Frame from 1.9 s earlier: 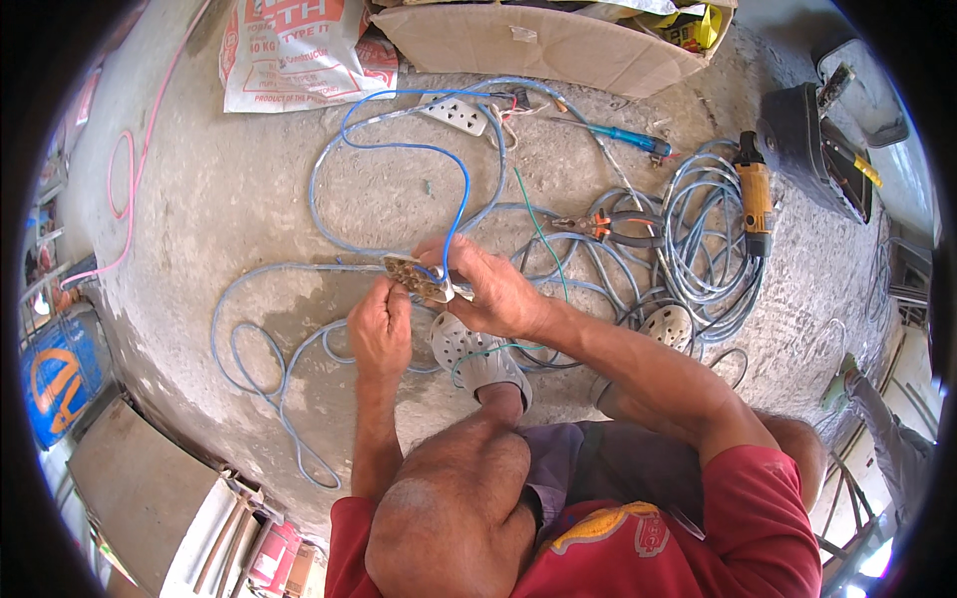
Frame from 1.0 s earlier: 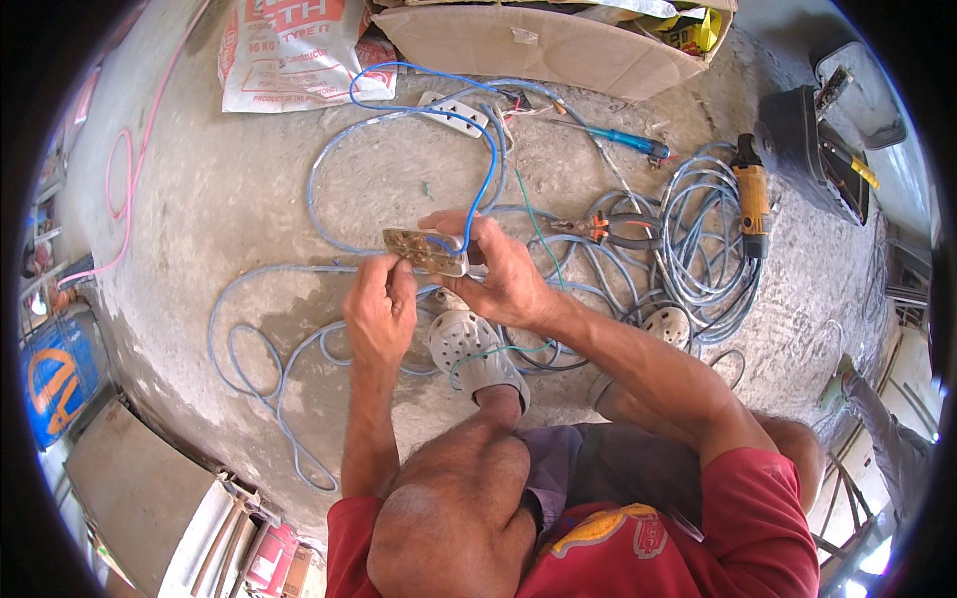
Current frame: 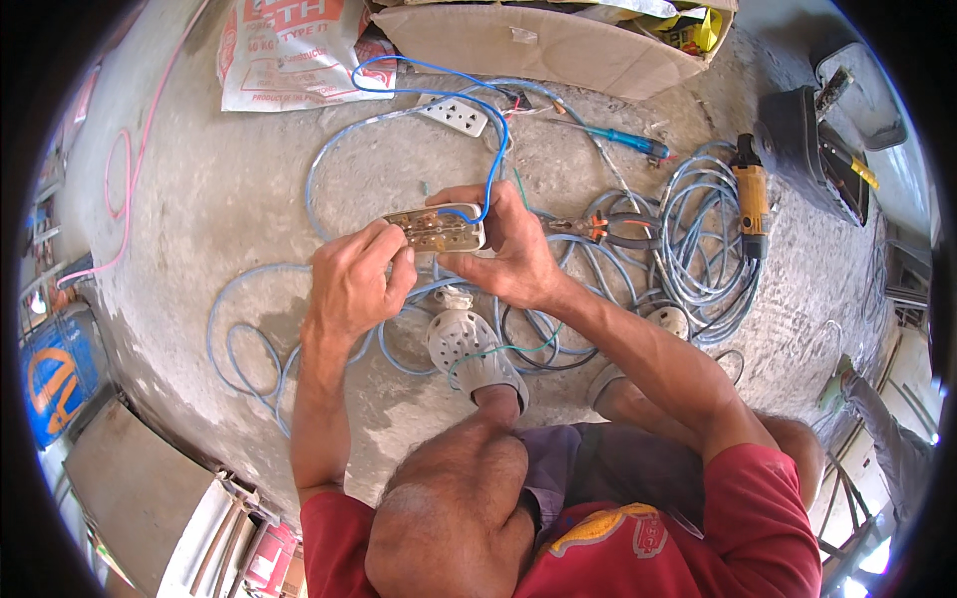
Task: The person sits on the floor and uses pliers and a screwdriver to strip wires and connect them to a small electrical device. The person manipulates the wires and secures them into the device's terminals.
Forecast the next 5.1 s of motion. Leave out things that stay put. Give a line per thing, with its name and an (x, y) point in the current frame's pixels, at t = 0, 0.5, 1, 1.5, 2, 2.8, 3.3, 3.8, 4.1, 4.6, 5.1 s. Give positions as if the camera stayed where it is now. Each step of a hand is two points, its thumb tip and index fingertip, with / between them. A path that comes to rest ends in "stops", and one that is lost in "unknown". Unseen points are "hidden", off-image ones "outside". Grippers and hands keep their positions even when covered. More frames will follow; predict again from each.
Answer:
open electrical socket with attached blue wire: (435, 229) (431, 223) (432, 221) (433, 228) (429, 231) (428, 226) (393, 207) (317, 213) (309, 210) (305, 211) (299, 212)
left hand: (406, 249)/(395, 250) (405, 238)/(393, 243) (407, 231)/(398, 225) (409, 247)/(405, 238) (410, 239)/(395, 250) (410, 246)/(402, 236) (329, 206)/(340, 202) (279, 179)/(278, 182) (255, 178)/(256, 177) (319, 198)/(325, 192) (329, 194)/(333, 191)
right hand: (445, 261)/(453, 203) (442, 257)/(456, 197) (442, 254)/(459, 196) (444, 261)/(453, 202) (442, 264)/(454, 202) (442, 261)/(456, 202) (402, 232)/(418, 186) (485, 207)/(476, 171) (505, 142)/(513, 116) outside outside

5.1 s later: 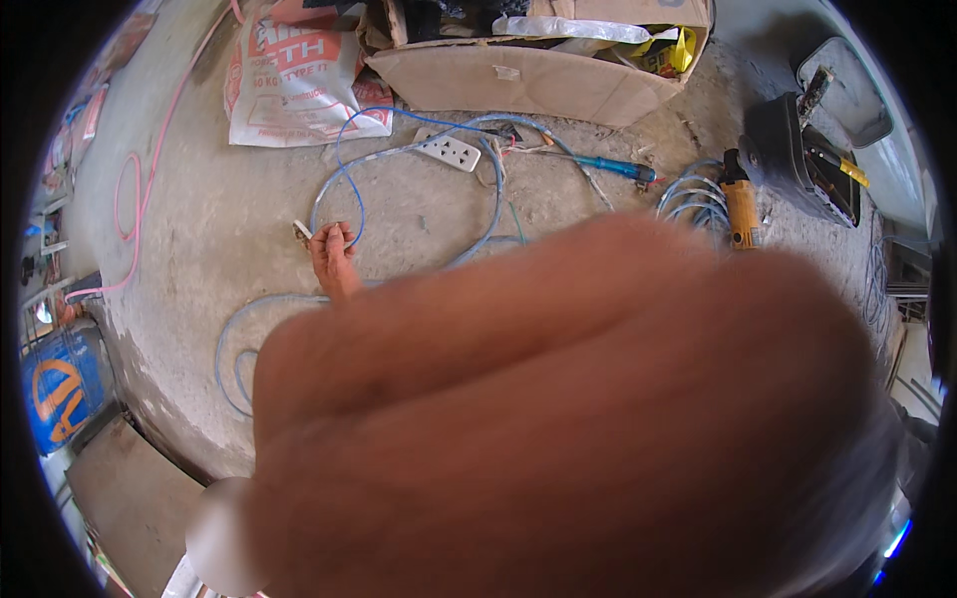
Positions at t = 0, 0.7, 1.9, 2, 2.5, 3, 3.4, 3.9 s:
thin green wire: hidden (551, 320) (540, 342) (539, 342) (542, 345) (530, 342) stops
left hand: (333, 228)/(337, 224) (433, 233)/(430, 228) (422, 243)/(416, 229) (422, 246)/(418, 233) (446, 247)/(449, 242) (433, 251)/(441, 244) (445, 247)/(446, 246) (449, 248)/(445, 241)
right hand: outside (497, 216)/(499, 213) (455, 261)/(450, 250) (455, 262)/(450, 254) (461, 252)/(456, 245) (449, 260)/(448, 247) (451, 258)/(449, 243) (456, 253)/(453, 251)

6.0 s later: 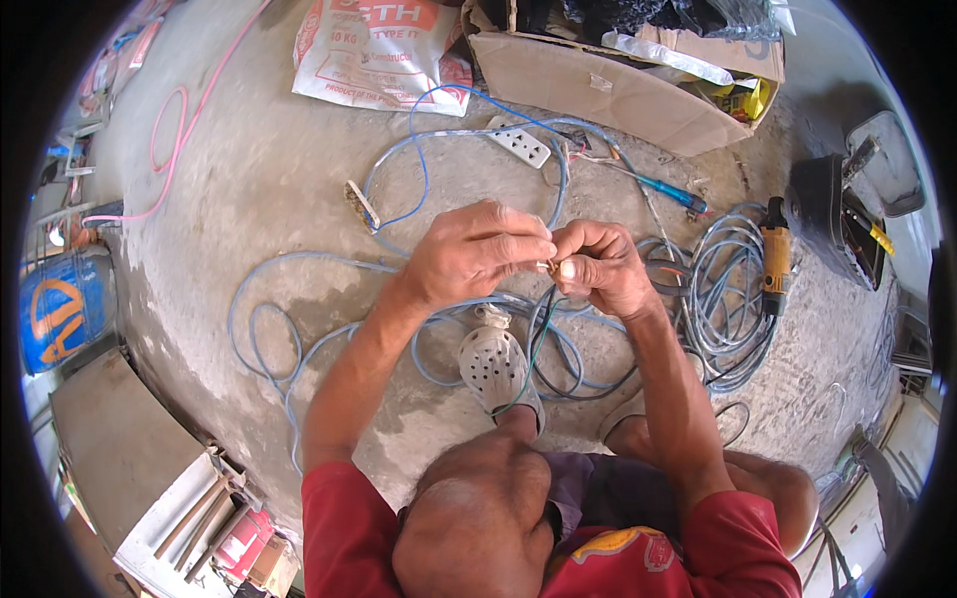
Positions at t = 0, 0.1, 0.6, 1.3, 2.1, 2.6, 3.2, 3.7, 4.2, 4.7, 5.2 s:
thin green wire: (538, 329) (540, 328) (545, 311) (530, 329) (542, 318) (523, 306) (504, 339) (491, 313) (508, 315) (507, 319) (514, 321)
pliers with orange and black handles: (659, 272) (659, 272) (659, 272) (659, 272) hidden hidden hidden (635, 271) (642, 264) (599, 324) (607, 336)
left hand: (536, 258)/(545, 244) (537, 267)/(541, 258) (527, 219)/(532, 227) (500, 199)/(510, 193) (509, 189)/(506, 189) (521, 203)/(512, 192) (535, 226)/(526, 217) (485, 219)/(487, 212) (507, 246)/(500, 230) (516, 272)/(512, 261) (505, 266)/(520, 270)
right hand: (565, 265)/(555, 262) (563, 273)/(554, 268) (554, 240)/(553, 234) (528, 245)/(528, 215) (523, 195)/(539, 194) (539, 215)/(534, 204) (543, 238)/(546, 240) (657, 298)/(649, 275) (682, 323)/(640, 303) (694, 379)/(614, 384) (706, 372)/(642, 402)

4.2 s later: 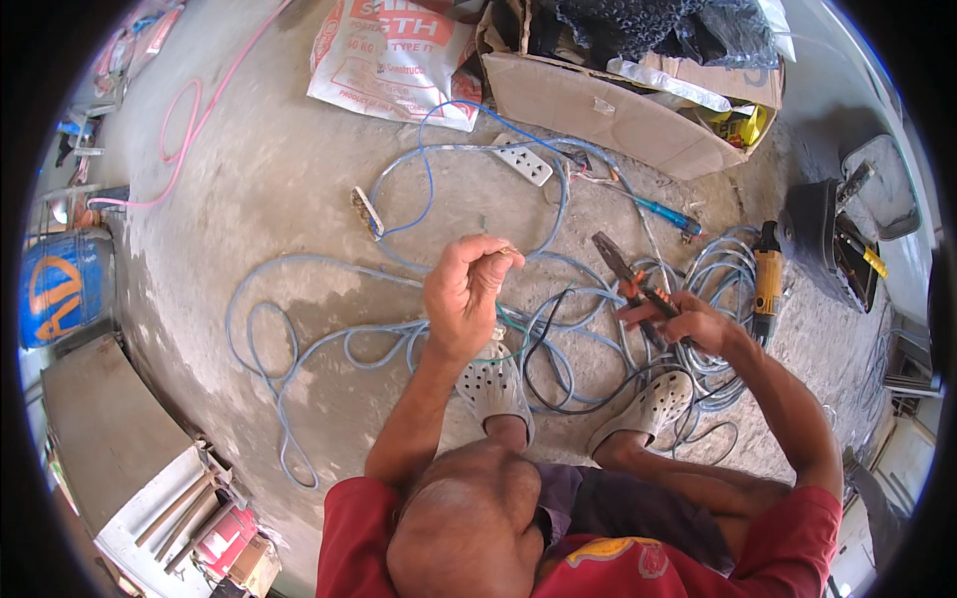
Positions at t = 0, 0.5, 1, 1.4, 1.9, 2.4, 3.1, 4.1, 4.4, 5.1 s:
thin green wire: (504, 324) (503, 327) (510, 330) (511, 330) (487, 359) (505, 353) (499, 365) (474, 372) (486, 372) (457, 389)
pliers with orange and black handles: (634, 283) (590, 336) (598, 347) (603, 343) (624, 288) (554, 208) (549, 207) (582, 217) (529, 228) (571, 254)
left hand: (506, 258)/(500, 243) (514, 283)/(510, 272) (504, 278)/(518, 281) (501, 275)/(513, 277) (494, 250)/(504, 253) (514, 252)/(522, 258) (520, 249)/(532, 248) (499, 260)/(514, 265) (520, 265)/(526, 276) (502, 283)/(509, 289)
right hand: (672, 340)/(631, 320) (680, 390)/(603, 395) (692, 384)/(629, 412) (697, 369)/(656, 398) (629, 346)/(606, 304) (532, 257)/(537, 235) (535, 250)/(544, 237) (589, 264)/(578, 232) (539, 277)/(540, 253) (599, 299)/(574, 266)

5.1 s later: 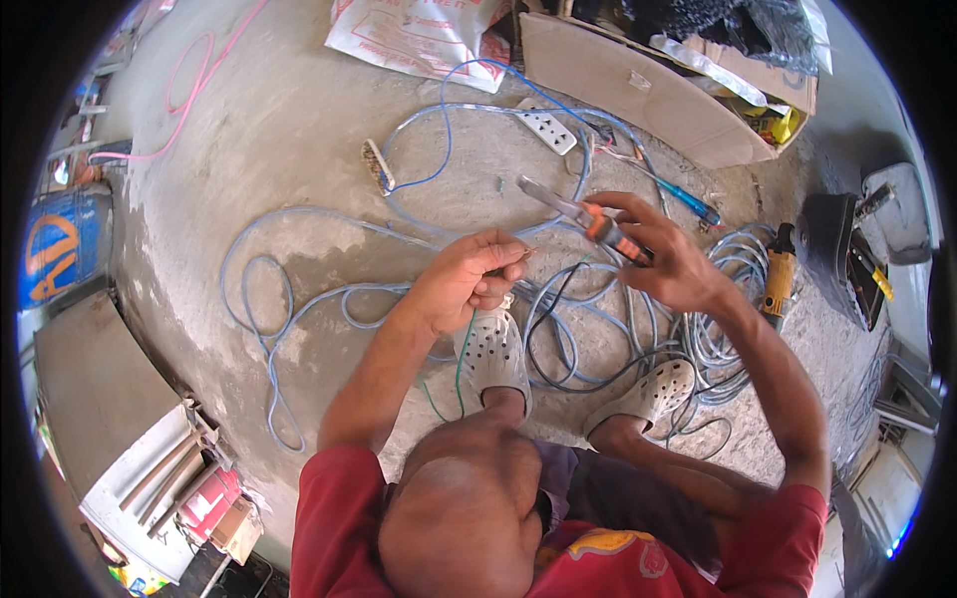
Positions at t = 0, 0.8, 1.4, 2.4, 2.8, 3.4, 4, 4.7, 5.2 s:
thin green wire: (461, 356) (456, 362) (457, 368) (443, 374) (451, 381) (453, 407) (464, 386) (454, 404) (444, 412)
pliers with orange and black handles: (595, 223) (601, 252) (602, 293) (608, 281) (623, 274) (621, 343) (616, 342) (621, 346) (618, 354)
left hand: (518, 247)/(525, 254) (518, 250)/(520, 255) (517, 252)/(517, 254) (524, 273)/(519, 278) (537, 289)/(534, 300) (538, 312)/(531, 312) (528, 295)/(532, 305) (543, 316)/(537, 314) (546, 325)/(539, 319)
right hand: (618, 274)/(595, 237) (648, 276)/(626, 249) (661, 345)/(611, 318) (650, 307)/(636, 290) (662, 272)/(649, 257) (689, 401)/(620, 376) (679, 401)/(616, 372) (690, 397)/(627, 373) (671, 403)/(640, 396)

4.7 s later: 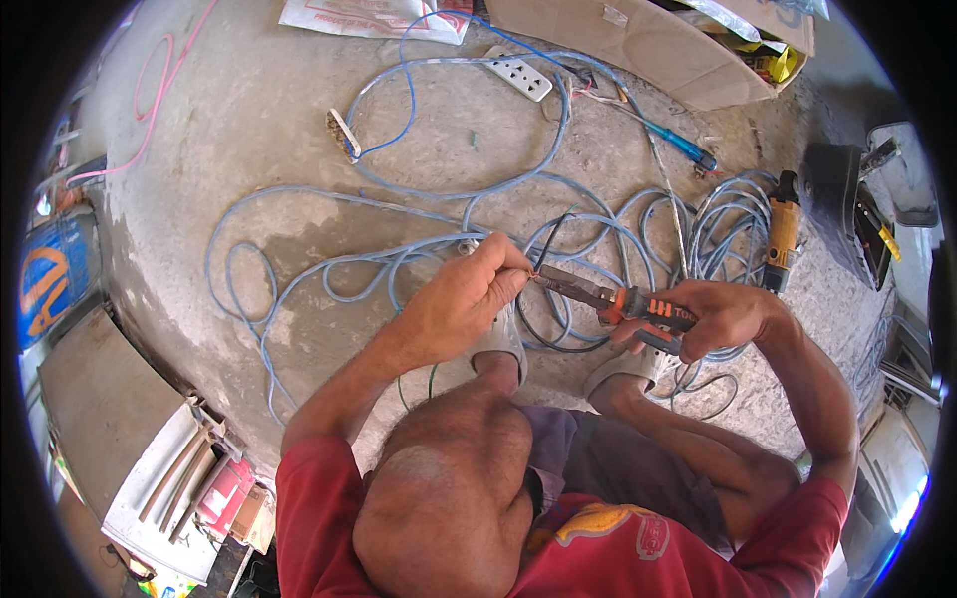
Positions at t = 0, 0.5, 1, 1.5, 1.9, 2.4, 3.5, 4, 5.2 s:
thin green wire: (432, 377) (423, 386) (426, 376) (447, 363) (417, 365) (421, 328) hidden hidden (367, 273)
pliers with orange and black handles: (615, 303) (611, 313) (606, 303) (610, 237) (613, 275) (595, 236) (599, 309) (593, 330) (540, 202)
left hand: (523, 274)/(517, 273) (528, 284)/(520, 278) (523, 278)/(511, 280) (518, 255)/(515, 261) (482, 255)/(492, 257) (480, 240)/(493, 260) (493, 267)/(496, 250) (491, 283)/(500, 272) (388, 183)/(403, 171)
right hand: (693, 360)/(623, 334) (672, 367)/(638, 358) (660, 342)/(638, 325) (658, 263)/(630, 236) (677, 345)/(610, 300) (647, 271)/(607, 234) (689, 376)/(603, 342) (687, 384)/(612, 388) (593, 297)/(558, 261)

